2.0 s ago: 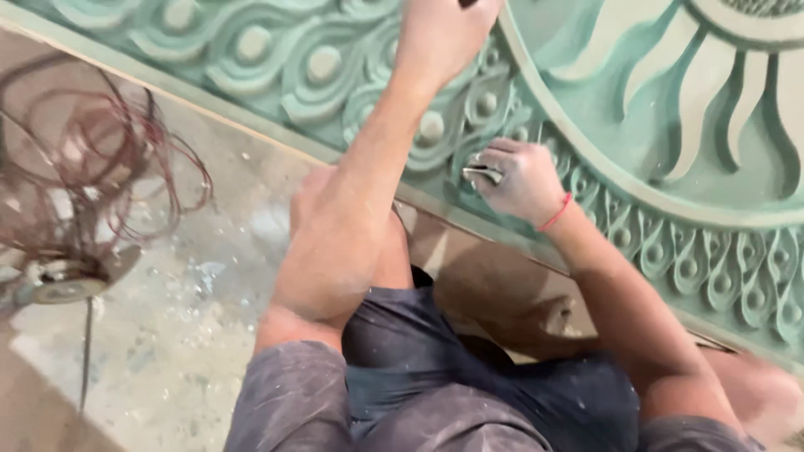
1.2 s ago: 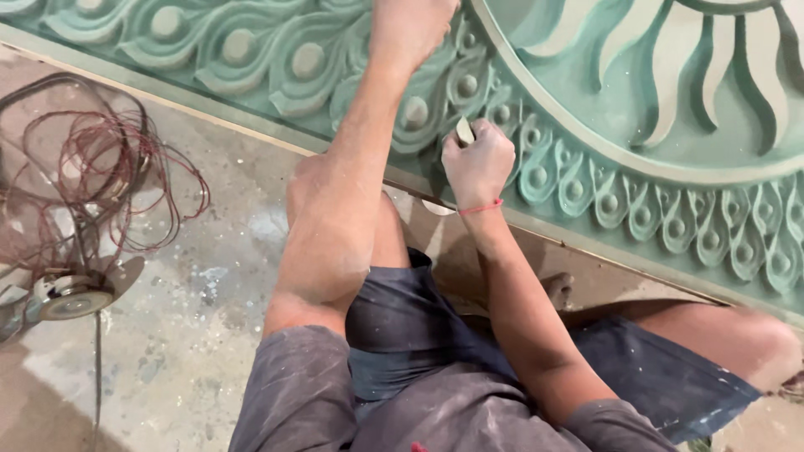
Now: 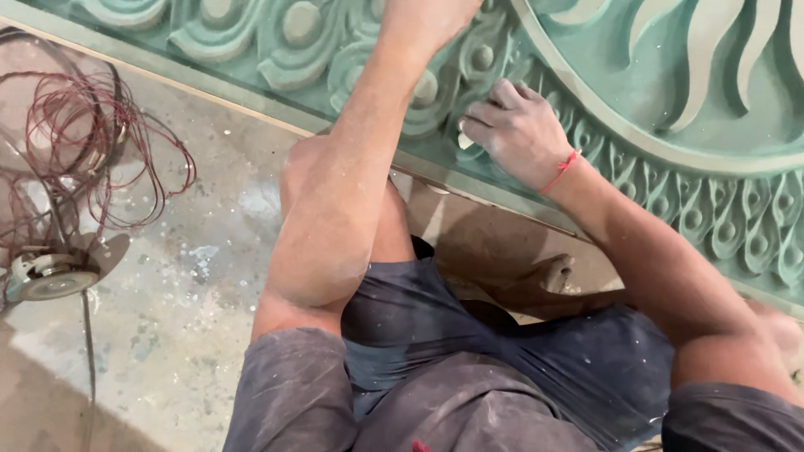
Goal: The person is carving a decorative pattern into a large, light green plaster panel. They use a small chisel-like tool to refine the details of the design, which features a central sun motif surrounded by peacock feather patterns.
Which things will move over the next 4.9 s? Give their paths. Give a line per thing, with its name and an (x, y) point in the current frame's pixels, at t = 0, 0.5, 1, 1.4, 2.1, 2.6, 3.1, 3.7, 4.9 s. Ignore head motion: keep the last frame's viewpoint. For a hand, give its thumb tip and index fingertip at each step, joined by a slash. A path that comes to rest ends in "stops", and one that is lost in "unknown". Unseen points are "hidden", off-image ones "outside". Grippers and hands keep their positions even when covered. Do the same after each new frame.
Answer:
small folded piece of sandpaper: (466, 138) (459, 138) (480, 125) (459, 103) (468, 89) (474, 97) (508, 112) (502, 115) (677, 162)
right hand: (483, 136)/(467, 124) (483, 130)/(463, 121) (489, 133)/(486, 129) (464, 108)/(468, 108) (473, 99)/(472, 94) (481, 109)/(477, 104) (494, 119)/(494, 106) (495, 130)/(494, 121) (692, 154)/(699, 154)

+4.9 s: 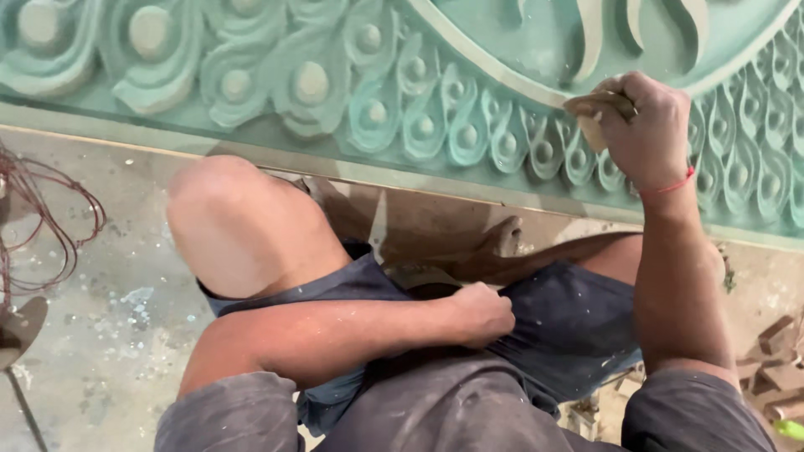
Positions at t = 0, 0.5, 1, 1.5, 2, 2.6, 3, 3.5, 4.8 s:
small folded piece of sandpaper: (593, 110) (578, 140) (527, 143) (535, 133) (535, 143) (535, 157) (534, 163) (543, 162) (533, 165)
left hand: (485, 333)/(489, 326) (464, 323)/(462, 310) (462, 323)/(462, 312) (464, 322)/(466, 317) (467, 325)/(467, 321) (465, 326)/(465, 321) (461, 322)/(463, 317) (460, 322)/(461, 315) (448, 313)/(449, 305)
right hand: (605, 100)/(610, 99) (574, 135)/(587, 128) (515, 140)/(531, 136) (530, 128)/(538, 137) (534, 125)/(547, 133) (524, 148)/(541, 150) (529, 149)/(539, 152) (530, 165)/(549, 160) (542, 164)/(539, 161)

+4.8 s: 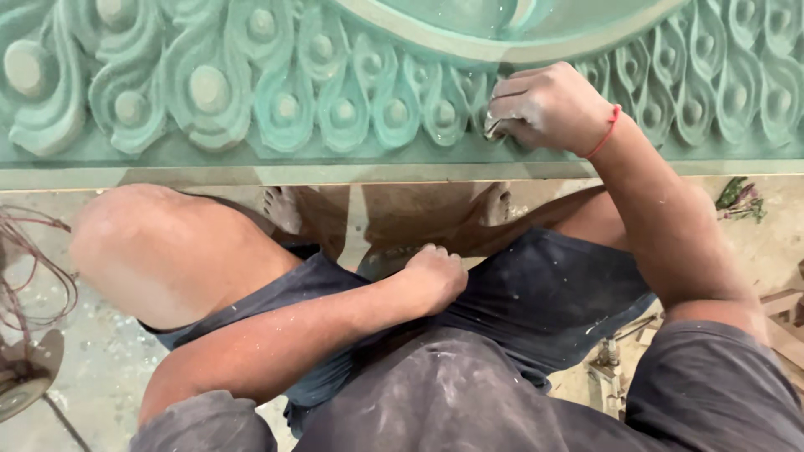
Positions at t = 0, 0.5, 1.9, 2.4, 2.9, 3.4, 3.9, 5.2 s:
small folded piece of sandpaper: (498, 127) (499, 104) (512, 71) (531, 91) (518, 73) (517, 74) (491, 98) (506, 108)
left hand: (444, 290)/(445, 282) (447, 286)/(450, 278) (445, 286)/(446, 277) (447, 287)/(448, 276) (453, 291)/(452, 279) (443, 289)/(444, 280) (430, 268)/(429, 247) (381, 60)/(379, 12)
right hand: (508, 124)/(503, 122) (489, 114)/(497, 103) (508, 67)/(521, 57) (515, 90)/(535, 85) (509, 75)/(530, 79) (508, 79)/(530, 83) (480, 97)/(497, 99) (488, 119)/(505, 117)

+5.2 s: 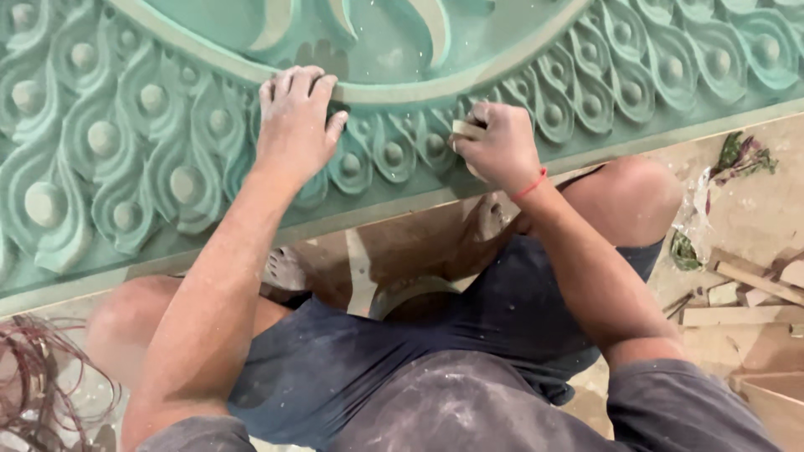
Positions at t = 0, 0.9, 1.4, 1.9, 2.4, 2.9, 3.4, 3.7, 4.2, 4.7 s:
small folded piece of sandpaper: (467, 131) (450, 147) (458, 141) (448, 144) (445, 95) (447, 97) (454, 104) (451, 100) (470, 116) (461, 119)
left hand: (344, 119)/(331, 80) (348, 118)/(334, 79) (349, 117)/(336, 77) (350, 115)/(337, 77) (346, 112)/(334, 73) (352, 112)/(339, 74) (355, 114)/(341, 74) (355, 119)/(340, 71) (322, 127)/(288, 62) (331, 137)/(307, 89)
right hand: (453, 145)/(469, 139) (446, 152)/(457, 145) (448, 156)/(456, 145) (443, 152)/(451, 143) (434, 89)/(451, 83) (437, 106)/(451, 100) (443, 111)/(456, 106) (442, 111)/(455, 106) (455, 112)/(466, 110) (447, 117)/(465, 111)

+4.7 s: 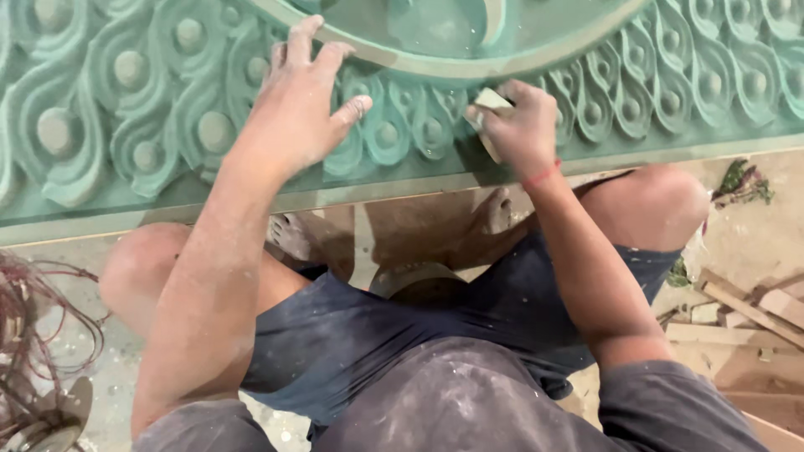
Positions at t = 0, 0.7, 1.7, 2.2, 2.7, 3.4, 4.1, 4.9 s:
small folded piece of sandpaper: (490, 107) (487, 130) (475, 120) (477, 101) (486, 117) (460, 119) (472, 124) (472, 102)
left hand: (363, 105)/(344, 51) (365, 120)/(351, 75) (374, 125)/(359, 86) (376, 130)/(362, 90) (372, 137)/(361, 94) (382, 138)/(370, 102) (385, 139)/(374, 107) (378, 152)/(369, 117)
right hand: (477, 103)/(495, 99) (474, 129)/(487, 124) (466, 116)/(480, 121) (472, 99)/(483, 99) (491, 121)/(481, 111) (474, 119)/(469, 111) (490, 124)/(470, 117) (479, 107)/(480, 106)

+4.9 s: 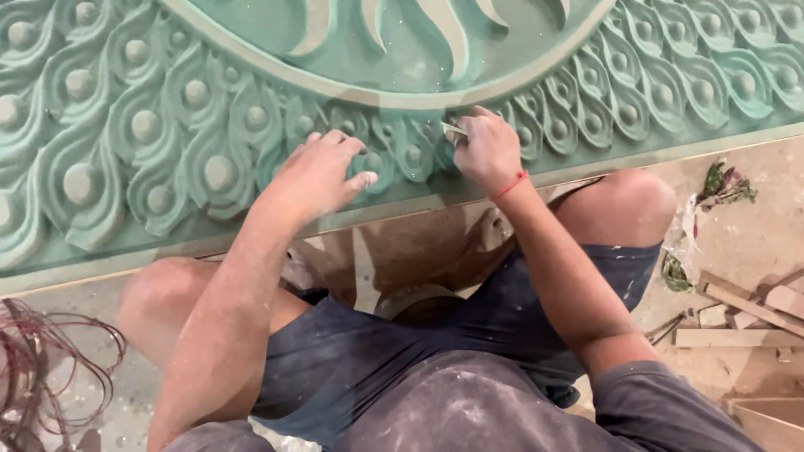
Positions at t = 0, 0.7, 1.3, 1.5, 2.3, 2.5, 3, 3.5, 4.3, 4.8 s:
small folded piece of sandpaper: (454, 131) (481, 146) (474, 168) (464, 172) (476, 166) (458, 175) (445, 164) (437, 138) (481, 154) (465, 150)
left hand: (370, 182)/(360, 152) (367, 178)/(356, 146) (361, 179)/(349, 148) (363, 180)/(352, 150) (370, 179)/(357, 149) (367, 178)/(354, 148) (367, 178)/(353, 150) (368, 185)/(353, 153) (364, 188)/(347, 156) (351, 185)/(337, 152)
right hand: (460, 134)/(461, 133) (481, 156)/(484, 147) (487, 171)/(469, 165) (477, 171)/(464, 164) (484, 165)/(468, 163) (469, 166)/(463, 169) (458, 165)/(448, 160) (451, 159)/(451, 153) (489, 148)/(477, 145) (477, 147)/(469, 140)

